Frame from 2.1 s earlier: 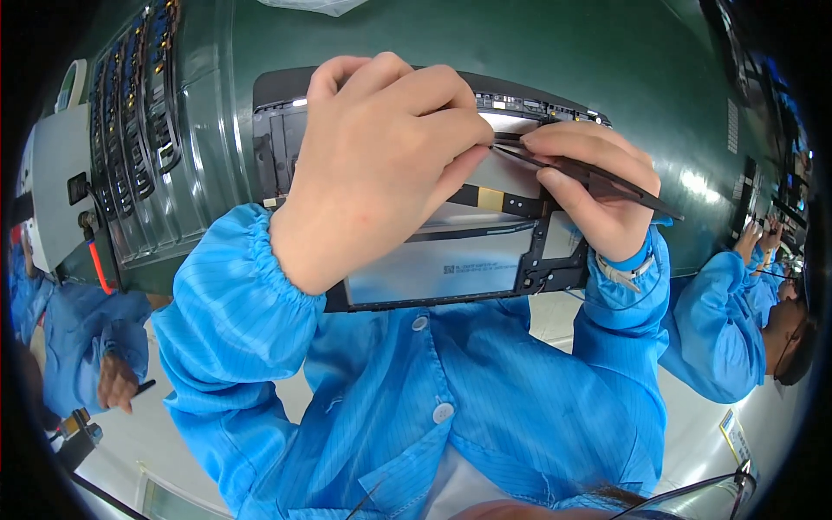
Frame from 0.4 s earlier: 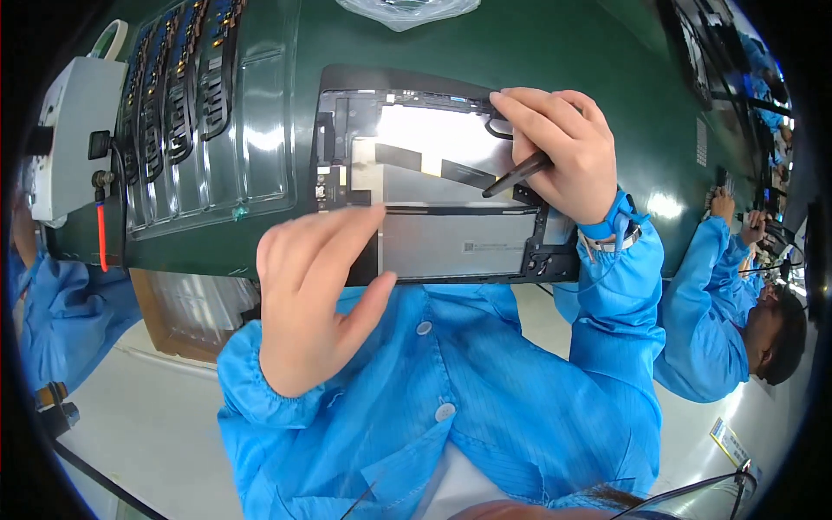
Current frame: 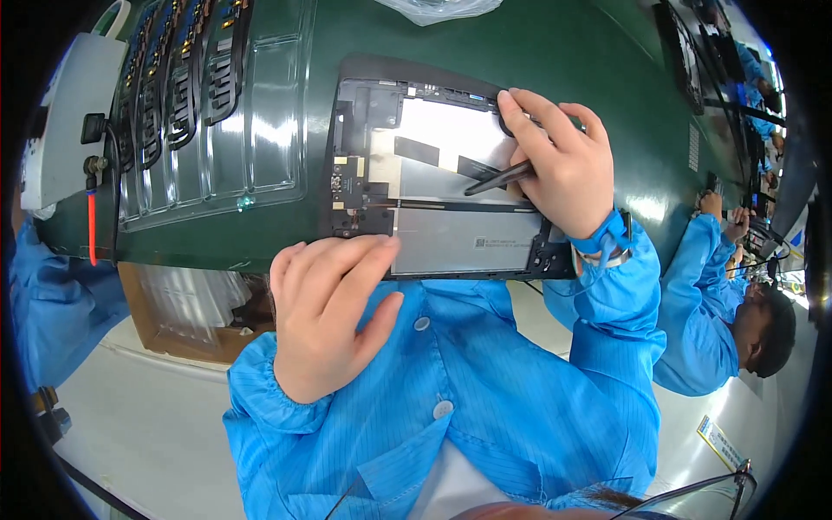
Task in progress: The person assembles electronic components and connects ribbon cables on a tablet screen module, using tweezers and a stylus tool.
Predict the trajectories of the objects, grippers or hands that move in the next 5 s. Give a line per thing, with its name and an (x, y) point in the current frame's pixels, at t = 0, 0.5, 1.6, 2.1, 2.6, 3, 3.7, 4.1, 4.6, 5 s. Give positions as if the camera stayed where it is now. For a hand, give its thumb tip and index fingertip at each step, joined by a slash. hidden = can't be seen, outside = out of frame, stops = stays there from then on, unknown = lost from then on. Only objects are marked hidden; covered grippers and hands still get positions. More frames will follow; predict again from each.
black tweezers: (502, 178) (557, 144) (596, 216) (615, 126) (619, 60) (618, 24) (640, 43) (659, 183) (600, 76) outside
tablet screen module: (452, 182) (461, 187) (470, 187) (578, 30) outside outside outside stops
tablet screen module: hidden hidden hidden outside outside outside hidden (571, 151) (477, 157) (463, 158)
left hand: (383, 295)/(391, 244) (457, 178)/(485, 132) (362, 286)/(309, 175) (517, 57)/outside outside outside unknown
right hand: (522, 147)/(502, 104) (545, 125)/(519, 89) (572, 231)/(593, 177) (621, 103)/(643, 86) (610, 24)/(628, 22) (622, 29)/(633, 18) (637, 34)/(643, 20) (645, 172)/(622, 153) (600, 151)/(604, 162) outside

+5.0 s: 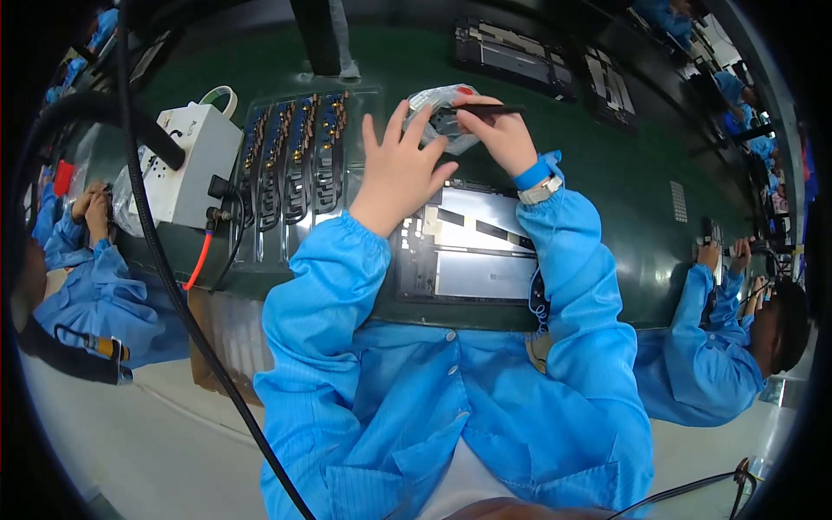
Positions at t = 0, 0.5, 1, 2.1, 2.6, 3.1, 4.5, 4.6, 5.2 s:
black tweezers: (486, 109) (469, 116) (506, 113) (323, 313) (167, 334) (473, 248) (542, 188) (537, 187) (615, 174)
left hand: (445, 162)/(442, 143) (454, 171)/(438, 155) (451, 163)/(444, 144) (256, 340)/(256, 308) (154, 357)/(151, 326) (294, 261)/(325, 223) (478, 204)/(485, 158) (476, 203)/(484, 156) (252, 215)/(247, 205)
right hand: (457, 116)/(453, 105) (451, 123)/(445, 111) (483, 115)/(474, 104) (339, 297)/(309, 302) (167, 326)/(156, 326) (476, 236)/(454, 229) (518, 190)/(512, 181) (515, 190)/(510, 181) (590, 169)/(581, 158)

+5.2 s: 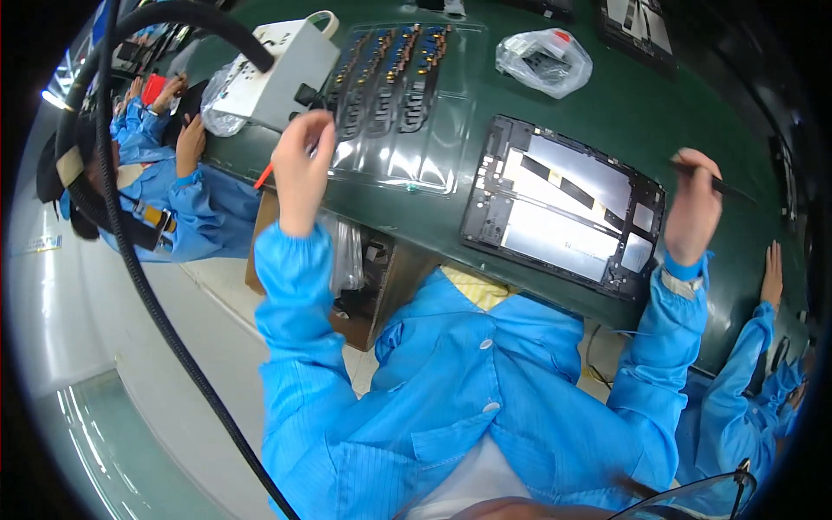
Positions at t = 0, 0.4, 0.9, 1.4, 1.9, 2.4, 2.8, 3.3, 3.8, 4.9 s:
black tweezers: (715, 183) (715, 350) (630, 304) (523, 256) (497, 302) (483, 300) (487, 289) (533, 279) (524, 305) (602, 173)
black ribbon cable: hidden hidden hidden (491, 197) (491, 220) (431, 246) (440, 242) (475, 252) (464, 247) hidden
left hand: (330, 126)/(328, 116) (359, 76)/(355, 73) (324, 97)/(320, 80) (487, 265)/(493, 244) (461, 258)/(472, 242) (295, 242)/(292, 235) (379, 240)/(370, 204) (462, 255)/(464, 238) (448, 242)/(446, 227) (566, 156)/(591, 122)
right hand: (691, 168)/(684, 152) (695, 335)/(697, 315) (526, 272)/(501, 264) (494, 239)/(488, 223) (482, 275)/(479, 255) (465, 294)/(446, 266) (468, 294)/(446, 262) (476, 265)/(479, 243) (466, 269)/(471, 255) (620, 172)/(614, 153)

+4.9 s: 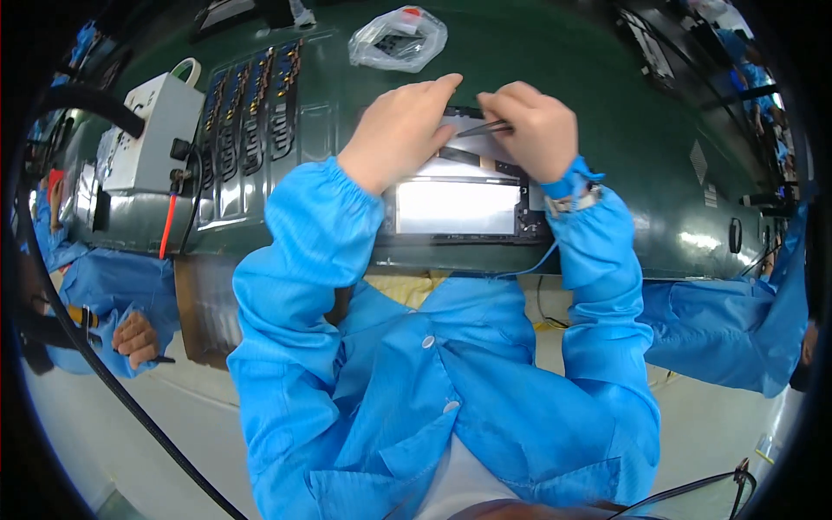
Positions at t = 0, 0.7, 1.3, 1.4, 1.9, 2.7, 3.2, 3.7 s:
black tweezers: (484, 129) (502, 148) (586, 132) (578, 128) (548, 138) (480, 116) (467, 130) (537, 147)
tablet screen module: (455, 178) (455, 178) (455, 178) (455, 178) (455, 178) (459, 183) (448, 179) (480, 187)
black ribbon cable: hidden (476, 125) (499, 126) (498, 130) (508, 133) hidden hidden hidden
left hand: (441, 124)/(456, 83) (454, 132)/(478, 85) (442, 134)/(465, 119) (443, 134)/(463, 125) (459, 141)/(462, 141) (444, 276)/(464, 247) (422, 257)/(454, 246) (503, 268)/(493, 226)
right hand: (502, 121)/(489, 105) (505, 132)/(498, 113) (560, 134)/(564, 126) (558, 130)/(560, 121) (550, 142)/(549, 123) (496, 117)/(469, 93) (488, 134)/(467, 118) (523, 144)/(508, 124)

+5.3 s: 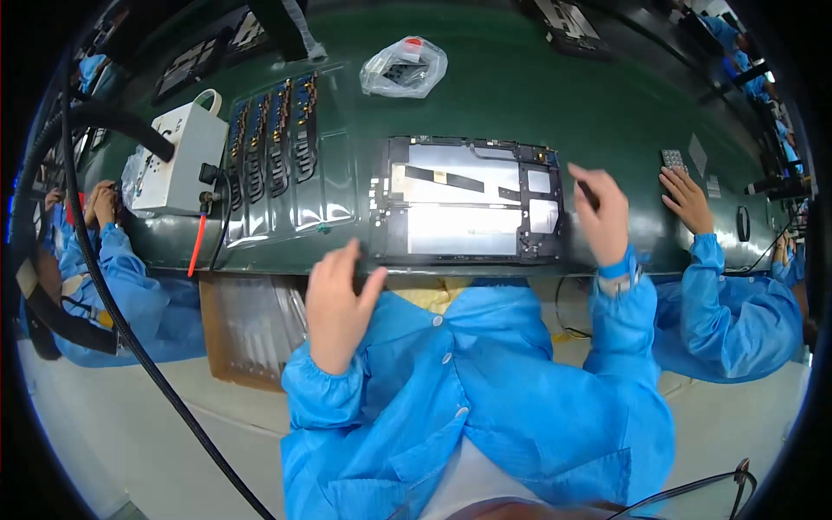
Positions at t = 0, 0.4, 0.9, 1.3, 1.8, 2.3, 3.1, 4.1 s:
black tweezers: (588, 194) (533, 75) (479, 2) (546, 49) hidden hidden hidden (436, 72)
tablet screen module: (468, 200) (530, 85) outside outside stops
tablet screen module: (568, 23) (568, 23) (568, 23) (568, 23) outside (547, 111) (479, 171) (463, 175)
left hand: (378, 269)/(357, 244) (465, 167)/(441, 120) (500, 128)/(515, 96) (508, 134)/(520, 102) (513, 135)/(530, 103) (482, 116)/(487, 80) (405, 248)/(381, 220) (404, 254)/(384, 225)
right hand: (571, 189)/(563, 163) (623, 136)/(613, 125) (456, 3)/(459, 6) (541, 36)/(538, 38) (546, 3)/(547, 18) (531, 172)/(514, 176) (567, 238)/(575, 213) (423, 81)/(419, 67)

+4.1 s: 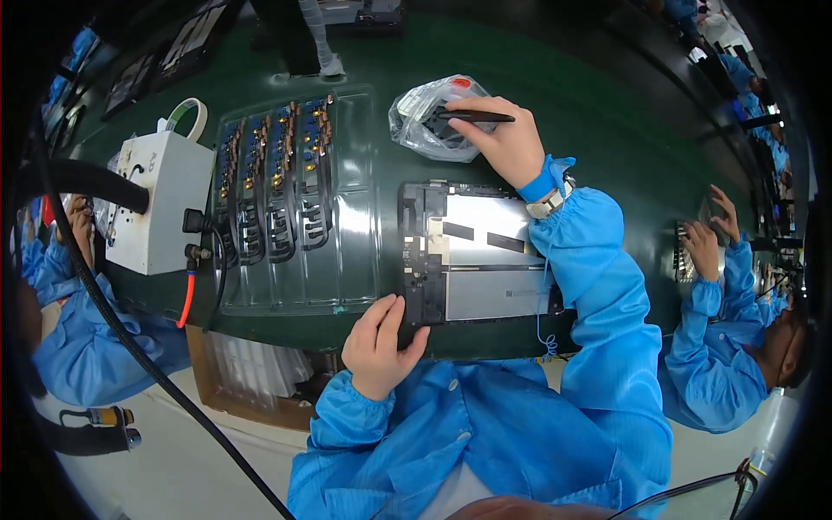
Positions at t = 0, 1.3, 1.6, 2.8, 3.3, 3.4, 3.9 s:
black tweezers: (473, 116) (590, 360) (569, 378) (166, 392) (307, 372) (449, 376) (561, 195)
left hand: (419, 323)/(401, 298) (474, 371)/(485, 351) (478, 391)/(490, 369) (157, 399)/(153, 367) (222, 391)/(244, 349) (315, 369)/(340, 327) (496, 205)/(496, 184)
right hand: (456, 124)/(453, 105) (578, 373)/(565, 336) (554, 393)/(542, 361) (165, 379)/(162, 387) (295, 381)/(264, 378) (423, 383)/(395, 374) (541, 195)/(534, 184)

